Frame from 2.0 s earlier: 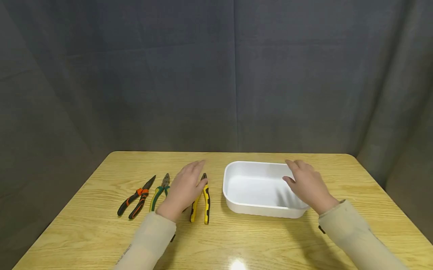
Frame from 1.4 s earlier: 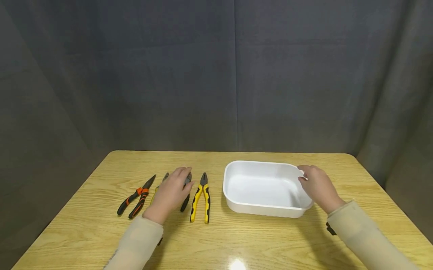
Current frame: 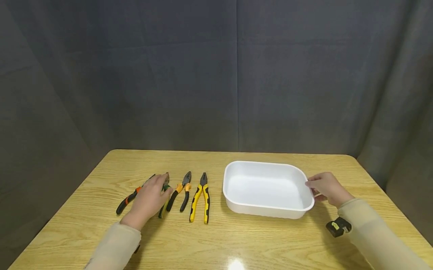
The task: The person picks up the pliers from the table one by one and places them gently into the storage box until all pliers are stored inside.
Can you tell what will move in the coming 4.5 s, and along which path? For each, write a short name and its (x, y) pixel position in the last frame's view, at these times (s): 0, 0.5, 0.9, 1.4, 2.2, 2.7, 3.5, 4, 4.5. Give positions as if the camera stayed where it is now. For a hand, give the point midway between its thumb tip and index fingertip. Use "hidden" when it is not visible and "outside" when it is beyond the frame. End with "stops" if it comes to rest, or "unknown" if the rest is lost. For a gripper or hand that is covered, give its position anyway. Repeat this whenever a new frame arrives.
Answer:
black and red needle-nose pliers: (137, 192) (137, 192) (137, 192) (145, 190) (144, 190) (143, 189) (141, 187) (139, 186) (139, 184)
left hand: (173, 179) (157, 181) (150, 184) (148, 188) (153, 191) (154, 191) (150, 189) (151, 188) (151, 186)

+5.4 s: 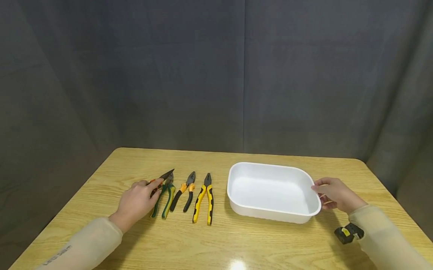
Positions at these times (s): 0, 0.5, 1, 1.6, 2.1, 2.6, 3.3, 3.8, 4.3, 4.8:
black and red needle-nose pliers: (158, 181) (169, 179) (178, 178) (186, 177) (191, 176) (198, 177) (210, 178) (220, 179) (228, 181) (236, 182)
left hand: (166, 183) (175, 183) (183, 182) (192, 181) (197, 180) (203, 182) (214, 184) (224, 184) (232, 185) (238, 187)

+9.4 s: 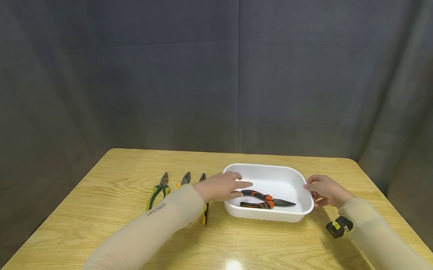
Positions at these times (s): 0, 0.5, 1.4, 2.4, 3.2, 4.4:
left hand: (246, 187) (231, 187) (207, 188) (181, 191) (177, 195) (171, 198)

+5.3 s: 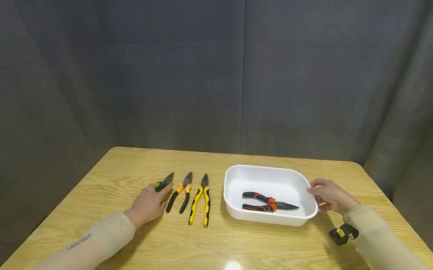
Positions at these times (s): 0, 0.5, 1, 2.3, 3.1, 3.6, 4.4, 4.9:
green and yellow pliers: (160, 187) (160, 185) (161, 180) (168, 178) (180, 179) (187, 179) (201, 180) (209, 182)
left hand: (173, 191) (171, 192) (170, 186) (176, 185) (185, 188) (191, 188) (202, 189) (209, 192)

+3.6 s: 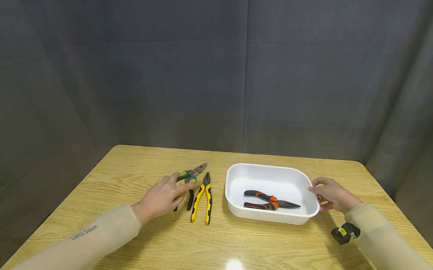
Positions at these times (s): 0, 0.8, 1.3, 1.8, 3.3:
green and yellow pliers: (189, 177) (203, 177) (211, 180) (219, 180) hidden
left hand: (193, 186) (204, 188) (211, 190) (219, 190) unknown

